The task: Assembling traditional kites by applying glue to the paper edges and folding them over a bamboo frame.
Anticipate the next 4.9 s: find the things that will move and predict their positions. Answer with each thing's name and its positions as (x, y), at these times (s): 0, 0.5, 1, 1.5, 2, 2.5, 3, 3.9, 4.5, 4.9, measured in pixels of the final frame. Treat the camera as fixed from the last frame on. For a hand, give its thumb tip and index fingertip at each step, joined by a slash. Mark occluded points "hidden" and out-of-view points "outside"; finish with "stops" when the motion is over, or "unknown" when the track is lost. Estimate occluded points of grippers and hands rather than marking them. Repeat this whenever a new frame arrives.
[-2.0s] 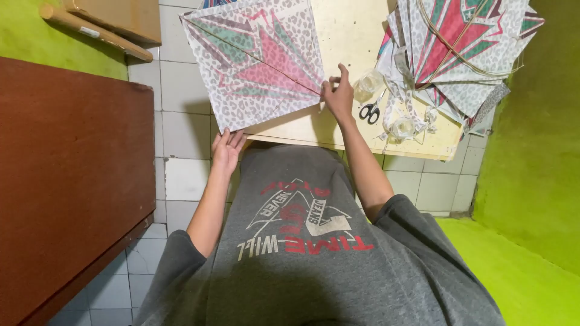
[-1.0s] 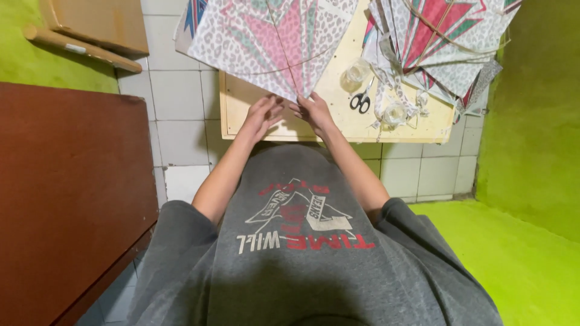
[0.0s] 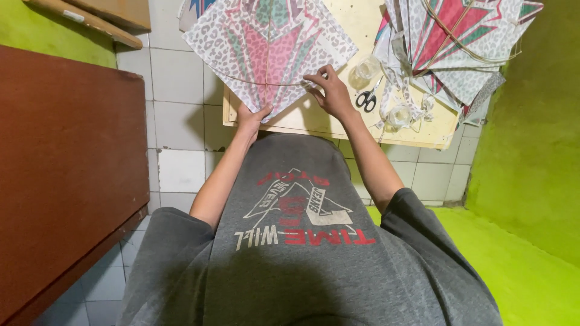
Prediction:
left hand: (275, 106)/(258, 94) (276, 105)/(257, 93) (276, 105)/(257, 94) (277, 107)/(259, 94) (272, 105)/(256, 94) (271, 105)/(255, 94) (266, 112)/(249, 127) (305, 107)/(306, 87) (303, 110)/(305, 88) (303, 112)/(305, 89)
right hand: (308, 89)/(303, 78) (309, 91)/(305, 87) (308, 92)/(309, 87) (307, 95)/(309, 91) (309, 94)/(303, 88) (311, 87)/(302, 69) (311, 79)/(310, 61) (309, 100)/(309, 76) stops

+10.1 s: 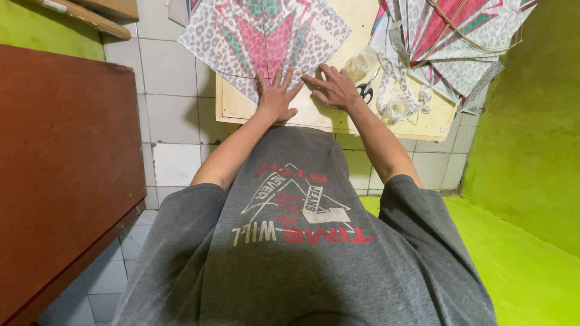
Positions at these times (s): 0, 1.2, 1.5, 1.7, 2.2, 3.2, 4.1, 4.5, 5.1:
left hand: (296, 111)/(301, 84) (296, 111)/(301, 84) (296, 111)/(301, 85) (296, 111)/(301, 84) (296, 111)/(302, 84) (296, 112)/(300, 86) (268, 105)/(268, 85) (258, 105)/(261, 90) (291, 110)/(294, 89)
right hand: (313, 92)/(301, 74) (314, 92)/(307, 74) (312, 91)/(307, 74) (313, 91)/(307, 74) (312, 92)/(304, 74) (309, 93)/(301, 77) (315, 90)/(306, 68) (315, 88)/(305, 66) (310, 77)/(302, 63)

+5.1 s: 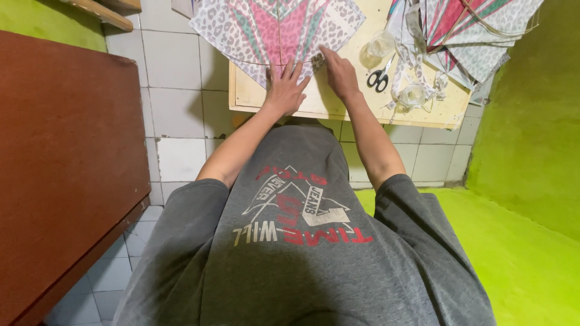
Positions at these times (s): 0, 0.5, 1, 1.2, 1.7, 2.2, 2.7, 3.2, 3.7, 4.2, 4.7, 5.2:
leopard-print kite with pink and green design: (278, 21) (278, 21) (278, 21) (278, 21) (278, 21) (278, 21) (278, 21) (278, 21) (280, 23) (276, 30) (265, 33) (273, 39)
left hand: (307, 95)/(309, 74) (308, 91)/(309, 75) (308, 93)/(310, 78) (310, 92)/(311, 78) (313, 86)/(315, 74) (314, 81)/(321, 63) (312, 82)/(320, 63) (314, 81)/(322, 61) (288, 73)/(283, 61) (273, 75)/(271, 64) (255, 76)/(255, 67) (254, 81)/(256, 66)
right hand: (327, 60)/(320, 45) (329, 67)/(321, 46) (329, 68)/(321, 46) (329, 64)/(322, 44) (339, 54)/(333, 34) (334, 60)/(334, 39) (327, 57)/(332, 33) (329, 54)/(333, 30) (332, 59)/(334, 36) (323, 71)/(321, 50) (314, 69)/(315, 48) (334, 80)/(341, 60)

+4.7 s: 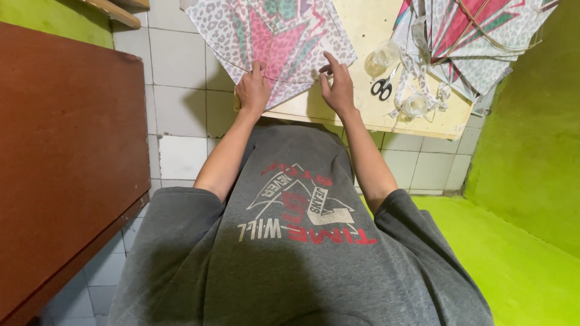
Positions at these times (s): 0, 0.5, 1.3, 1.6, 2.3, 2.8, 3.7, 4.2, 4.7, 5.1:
leopard-print kite with pink and green design: (273, 36) (281, 42) (308, 35) (309, 38) stops
left hand: (261, 78)/(262, 69) (260, 82)/(263, 68) (283, 55)/(284, 39) (336, 95)/(326, 59) (335, 99)/(319, 63) (342, 89)/(330, 60) (332, 100)/(318, 71) stops
right hand: (321, 74)/(323, 53) (340, 86)/(347, 67) (353, 95)/(354, 75) (353, 93)/(346, 77) (408, 73)/(376, 63) (395, 80)/(368, 73) (394, 77)/(385, 73) (389, 69)/(380, 74) (400, 65)/(384, 62) (406, 66)/(397, 77)

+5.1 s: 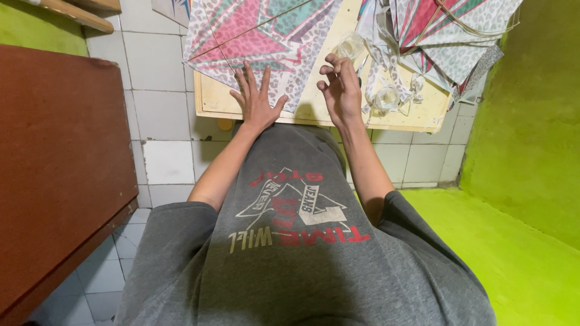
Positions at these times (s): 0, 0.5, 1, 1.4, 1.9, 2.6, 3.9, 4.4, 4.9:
clear plastic glue cup: (385, 100) (385, 100) (385, 100) (385, 100) (385, 100) (386, 99) (306, 123) (322, 130) (331, 103)
left hand: (287, 94)/(267, 65) (286, 95)/(266, 67) (284, 96)/(265, 68) (283, 96)/(266, 68) (282, 96)/(267, 69) (269, 86)/(256, 63) (255, 84)/(330, 83) (267, 106)/(345, 81) (260, 81)/(358, 55)
right hand: (345, 60)/(338, 72) (329, 69)/(326, 64) (369, 51)/(366, 57) (390, 43)/(389, 59) (400, 67)/(406, 48) (371, 107)/(400, 71) (294, 142)/(336, 123) (341, 119)/(347, 129) (328, 99)/(329, 111)

